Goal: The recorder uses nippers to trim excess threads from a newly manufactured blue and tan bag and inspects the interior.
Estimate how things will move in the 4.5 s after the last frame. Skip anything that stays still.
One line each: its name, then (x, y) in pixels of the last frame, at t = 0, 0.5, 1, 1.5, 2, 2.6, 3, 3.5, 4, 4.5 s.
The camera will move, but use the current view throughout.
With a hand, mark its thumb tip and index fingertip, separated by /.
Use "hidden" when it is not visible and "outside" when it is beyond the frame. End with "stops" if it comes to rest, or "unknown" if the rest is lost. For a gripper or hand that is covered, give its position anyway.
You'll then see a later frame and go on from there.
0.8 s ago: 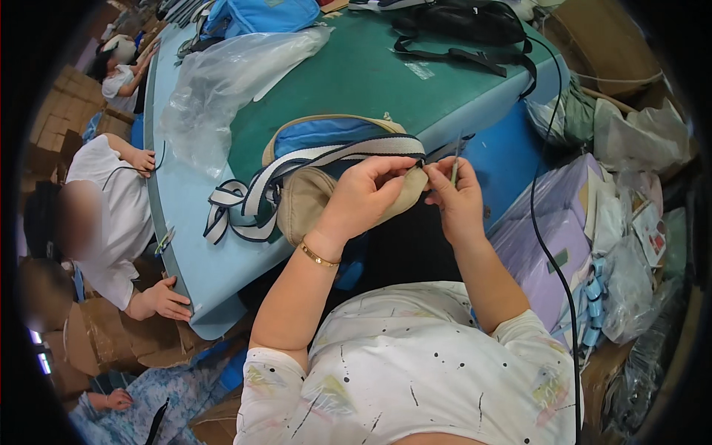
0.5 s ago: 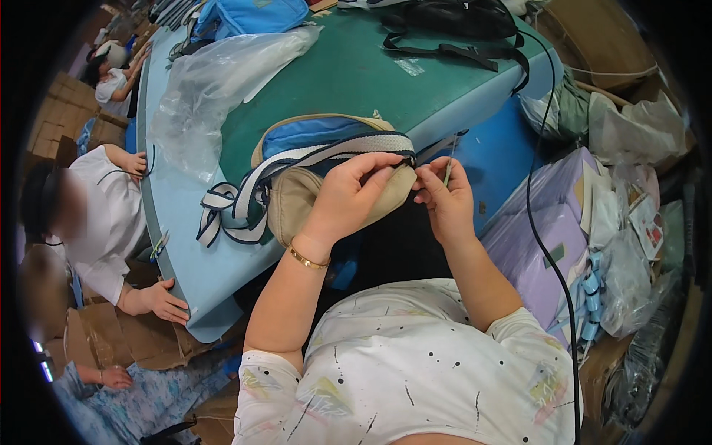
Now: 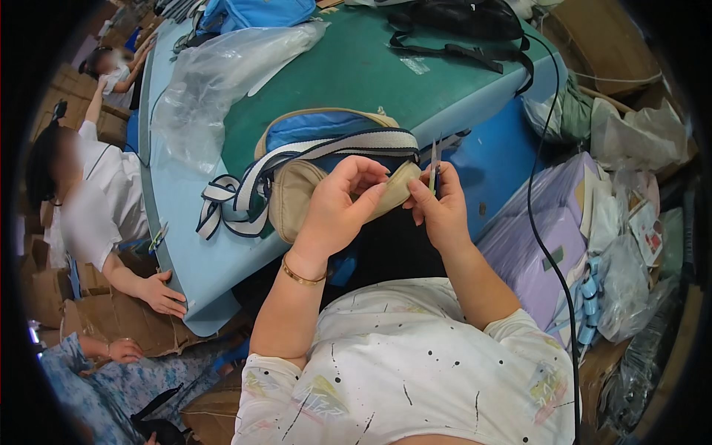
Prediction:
green and blue thread nippers: (434, 170) (435, 142) (414, 81) (411, 88) stops
left hand: (384, 190)/(383, 174) (387, 186)/(385, 172) (358, 151)/(356, 142) (353, 150)/(355, 142) (362, 152)/(363, 143) (362, 151)/(363, 144) (375, 178)/(369, 148) (374, 187)/(367, 150) (375, 191)/(368, 152) (377, 191)/(373, 155)
right hand: (416, 180)/(423, 174) (417, 157)/(427, 144) (409, 88)/(418, 67) outside outside outside (395, 171)/(399, 165) (389, 183)/(395, 163) (392, 192)/(397, 179) (392, 190)/(400, 177)

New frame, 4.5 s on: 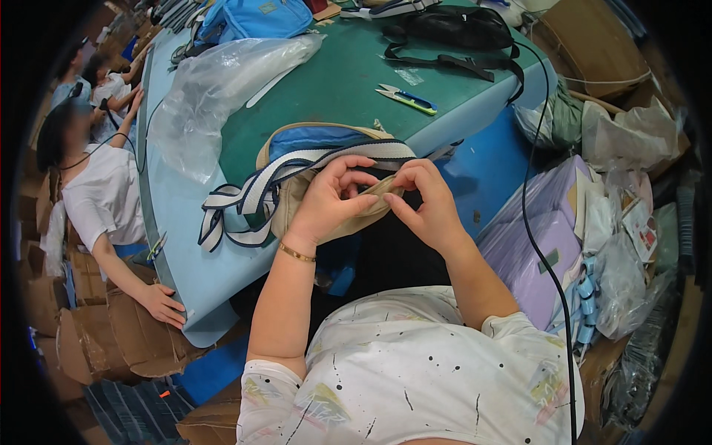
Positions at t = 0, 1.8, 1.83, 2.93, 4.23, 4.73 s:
left hand: (375, 199)/(371, 165) (380, 195)/(378, 174) (380, 195)/(378, 174) (376, 197)/(377, 168) (371, 196)/(376, 175) (379, 209)/(386, 182)
right hand: (390, 198)/(397, 185) (399, 201)/(405, 194) (398, 201)/(404, 193) (389, 204)/(396, 200) (388, 205)/(393, 193) (390, 209)/(394, 201)

